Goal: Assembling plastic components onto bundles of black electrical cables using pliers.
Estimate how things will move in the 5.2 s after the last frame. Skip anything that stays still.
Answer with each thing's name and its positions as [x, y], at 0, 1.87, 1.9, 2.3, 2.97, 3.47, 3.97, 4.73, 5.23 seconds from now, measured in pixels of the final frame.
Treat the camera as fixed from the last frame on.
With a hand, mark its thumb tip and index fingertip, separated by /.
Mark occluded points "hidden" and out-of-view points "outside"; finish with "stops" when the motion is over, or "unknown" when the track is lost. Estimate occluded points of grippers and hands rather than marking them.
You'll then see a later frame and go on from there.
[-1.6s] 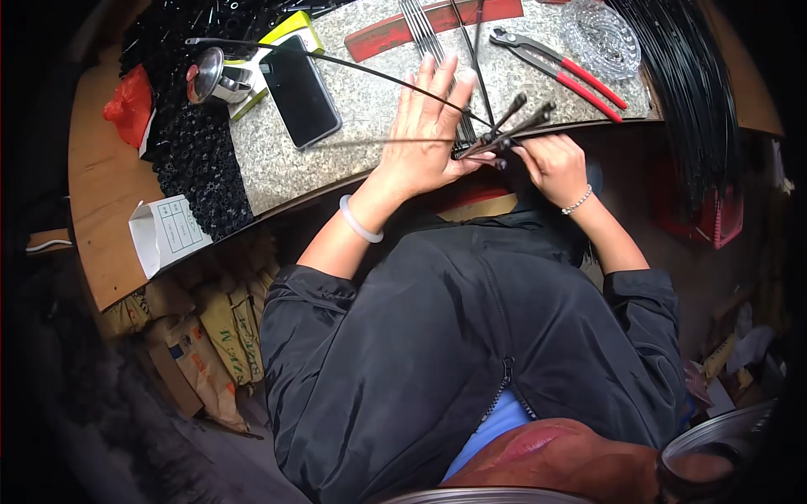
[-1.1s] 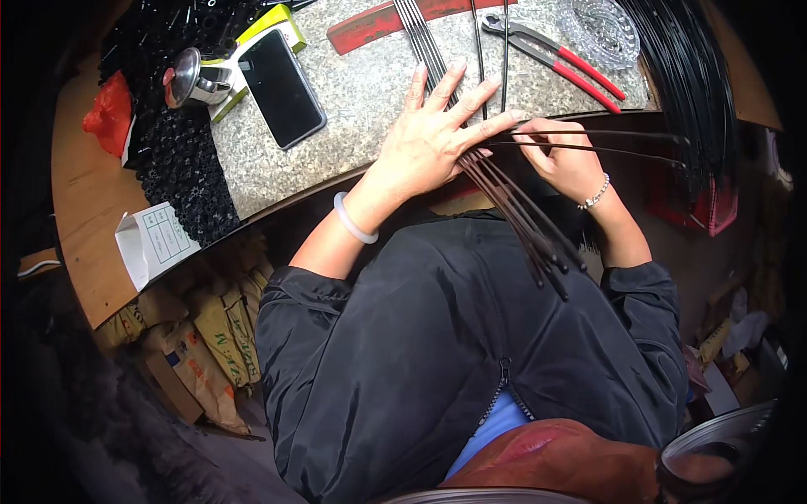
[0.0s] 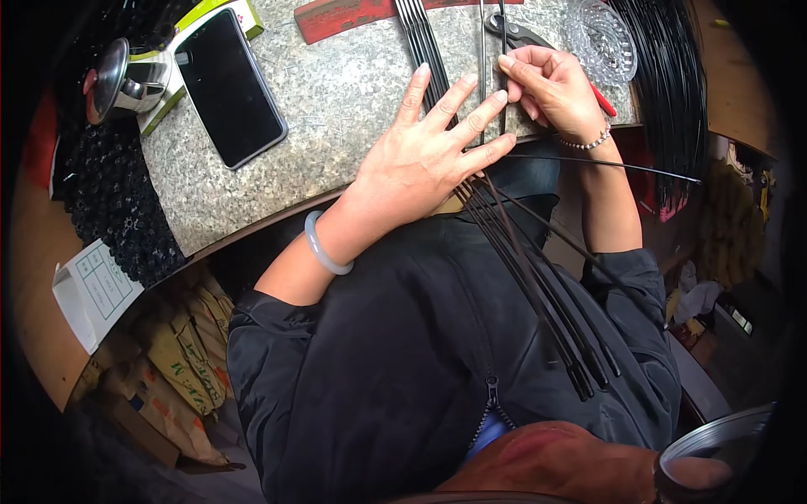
bundle of black rods: [470, 186] [453, 162] [455, 162] [463, 165] [463, 166] [459, 161] stops
left hand: [459, 157]/[510, 137] [459, 153]/[514, 147] [461, 154]/[515, 147] [467, 154]/[522, 146] [469, 155]/[526, 148] [466, 159]/[524, 149] [467, 158]/[524, 146] stops
right hand: [502, 60]/[498, 68] outside outside outside outside outside outside outside outside

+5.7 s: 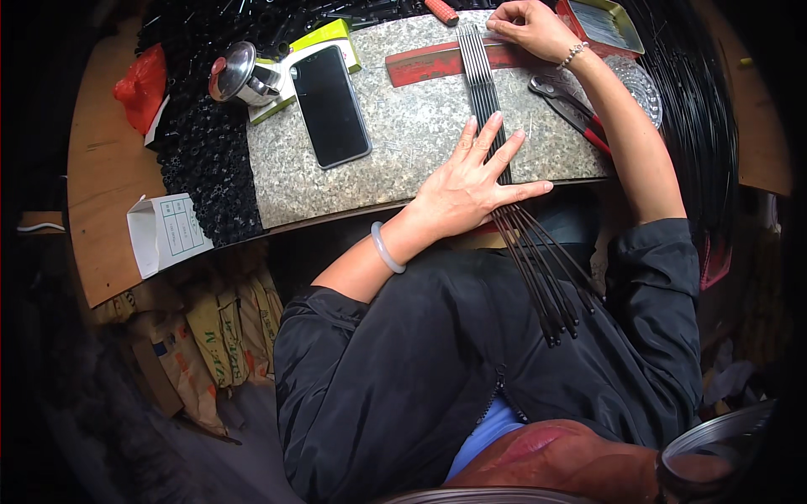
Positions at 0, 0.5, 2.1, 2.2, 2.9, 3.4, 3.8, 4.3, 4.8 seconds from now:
bundle of black rods: [502, 195] [502, 196] [492, 182] [489, 176] [476, 182] [470, 185] [490, 188] [533, 233] [527, 218]
left hand: [506, 193]/[553, 185] [507, 192]/[554, 184] [497, 202]/[542, 180] [497, 199]/[533, 172] [484, 189]/[509, 152] [479, 190]/[502, 150] [496, 203]/[513, 148] [574, 251]/[601, 224] [570, 240]/[583, 226]
right hand: [490, 23]/[501, 21] [492, 24]/[501, 25] [584, 23]/[578, 23] [589, 11]/[586, 8] [604, 249]/[610, 256] [575, 237]/[584, 244] [573, 241]/[581, 245] [636, 260]/[642, 264] [640, 257]/[650, 263]

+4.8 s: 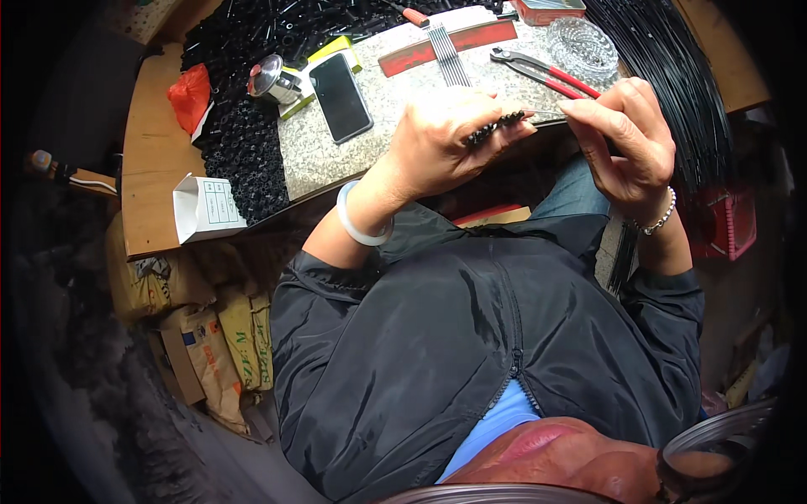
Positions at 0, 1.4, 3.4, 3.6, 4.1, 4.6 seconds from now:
bundle of black rods: [469, 113] [466, 123] [529, 183] [504, 245] [508, 232] [511, 226]
short silver wire: hidden hidden hidden [519, 139] [532, 128] [533, 128]
short silver wire: [547, 110] [502, 146] hidden [535, 148] [544, 136] [549, 137]
left hand: [513, 126]/[520, 112] [530, 178]/[529, 128] [534, 295]/[594, 182] [446, 76]/[448, 51] [325, 26]/[321, 26] [511, 13]/outside
right hand: [577, 117]/[572, 102] [542, 193]/[567, 92] [529, 142]/[509, 146] [528, 146]/[503, 163] [528, 134]/[503, 152] [531, 131]/[506, 151]

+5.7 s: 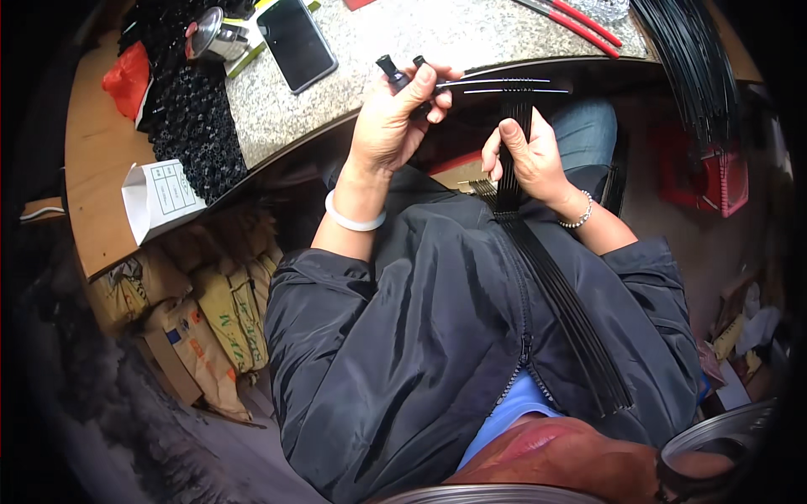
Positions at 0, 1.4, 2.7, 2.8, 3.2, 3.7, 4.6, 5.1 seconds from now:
black plastic flanged sleeve: [392, 73] [420, 67] [408, 101] [409, 102] [422, 108] [426, 92] [420, 93] [425, 88]
black plastic cap: [422, 67] [460, 62] [478, 75] [479, 75] [482, 75] [480, 76] stops
left hand: [425, 65]/[447, 65] [458, 66]/[475, 62] [451, 89]/[473, 72] [452, 88]/[475, 72] [486, 110]/[479, 74] [479, 104]/[483, 83] [474, 103]/[478, 94] [473, 97]/[476, 91]
right hand: [506, 119]/[495, 121] [498, 125]/[485, 126] [494, 127]/[479, 124] [493, 127]/[479, 123] [495, 132]/[477, 122] [507, 122]/[474, 132] [507, 107]/[469, 146] [506, 100]/[474, 151]

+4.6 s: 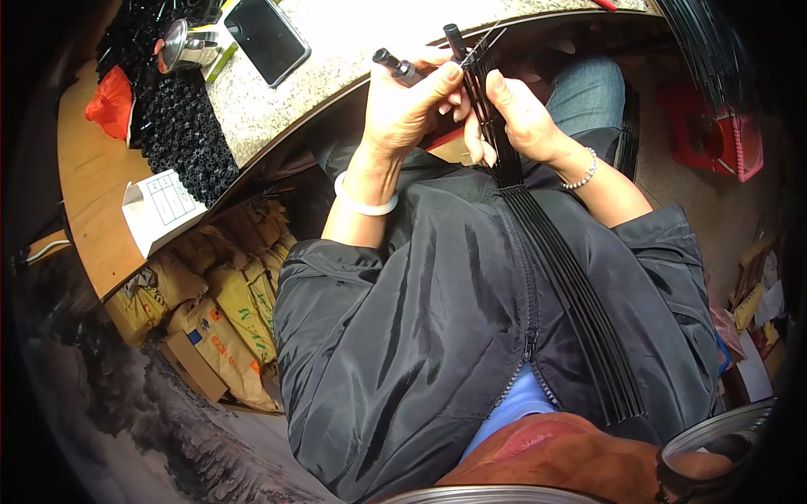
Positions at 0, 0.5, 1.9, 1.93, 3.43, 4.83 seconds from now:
bundle of black rods: [512, 188] [512, 188] [510, 187] [510, 187] [510, 182] [463, 14]
short silver wire: [477, 45] [476, 41] [475, 43] [475, 44] [499, 43] hidden
short silver wire: [487, 45] [487, 44] [488, 49] [488, 49] [509, 46] hidden
black plastic flanged sleeve: [396, 66] [402, 60] [449, 22] [449, 23] [470, 22] hidden
left hand: [456, 70]/[461, 60] [455, 63]/[460, 56] [423, 1]/outside [425, 3]/outside [490, 76]/[483, 20] outside
right hand: [494, 70]/[459, 117] [493, 62]/[466, 121] [490, 73]/[473, 124] [489, 73]/[472, 124] [512, 73]/[489, 124] outside/[456, 51]

